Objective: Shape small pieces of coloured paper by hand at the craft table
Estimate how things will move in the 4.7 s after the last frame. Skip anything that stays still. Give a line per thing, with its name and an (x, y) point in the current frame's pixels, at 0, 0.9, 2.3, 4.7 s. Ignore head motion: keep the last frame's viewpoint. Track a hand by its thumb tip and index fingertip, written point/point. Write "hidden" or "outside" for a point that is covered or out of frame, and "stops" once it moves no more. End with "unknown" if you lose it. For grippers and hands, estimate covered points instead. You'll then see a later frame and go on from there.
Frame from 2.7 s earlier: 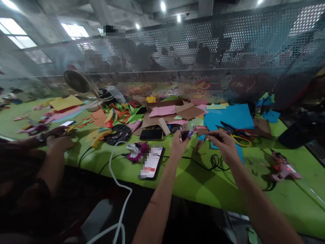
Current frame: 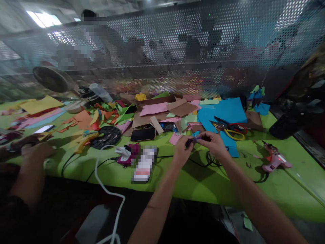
small purple clay packet: (189, 143) (188, 143) (161, 139) (161, 139)
left hand: (192, 142)/(195, 140) (191, 141)/(194, 140) (198, 137)/(196, 130) (168, 166)/(177, 142)
right hand: (196, 140)/(198, 139) (197, 140)/(196, 140) (198, 138)/(194, 138) (165, 185)/(166, 154)

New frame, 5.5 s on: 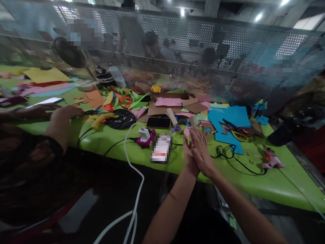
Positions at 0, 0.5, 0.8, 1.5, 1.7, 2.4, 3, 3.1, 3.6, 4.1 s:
right hand: (191, 146)/(190, 127) (192, 141)/(193, 123) (188, 142)/(189, 123) (191, 122)/(192, 113) (191, 121)/(191, 112) (208, 120)/(208, 113) (200, 146)/(198, 145) (200, 148)/(197, 148) (203, 153)/(200, 150) (208, 136)/(210, 121)

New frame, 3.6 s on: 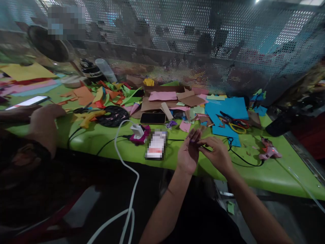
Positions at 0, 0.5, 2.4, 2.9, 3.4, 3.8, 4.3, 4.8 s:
left hand: (190, 137)/(194, 130) (203, 144)/(208, 134) unknown
right hand: (199, 148)/(197, 145) (203, 131)/(206, 115) (179, 143)/(178, 126) (176, 147)/(177, 128) (179, 138)/(181, 122) (182, 130)/(182, 116) (189, 115)/(191, 103) (181, 135)/(180, 122)

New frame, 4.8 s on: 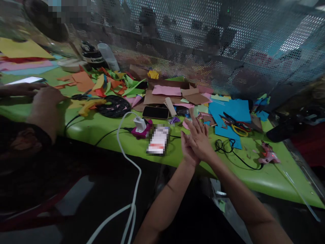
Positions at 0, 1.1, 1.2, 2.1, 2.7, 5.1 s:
right hand: (185, 133)/(185, 119) (181, 135)/(180, 122) (182, 133)/(182, 119) (182, 133)/(181, 119) (187, 124)/(188, 110) (184, 139)/(181, 126)

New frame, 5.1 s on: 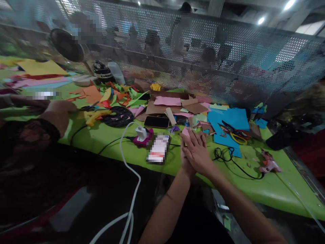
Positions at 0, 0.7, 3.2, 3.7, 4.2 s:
thin dark purple clay piece: hidden (193, 148) (211, 135) stops
left hand: (186, 139)/(195, 129) (188, 137)/(200, 131) (209, 131)/(209, 133) stops
right hand: (183, 148)/(180, 135) (194, 143)/(190, 137) (212, 136)/(211, 136) (213, 136)/(212, 135) (213, 136)/(214, 135)

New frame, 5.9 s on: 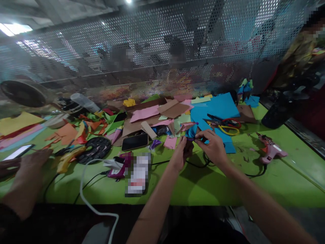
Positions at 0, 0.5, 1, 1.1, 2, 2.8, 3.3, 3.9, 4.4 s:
right hand: (196, 139)/(196, 140) (194, 141)/(197, 141) (193, 143)/(196, 140) (193, 143)/(196, 141) (193, 141)/(199, 142) (194, 140)/(199, 141) (198, 135)/(202, 137) stops

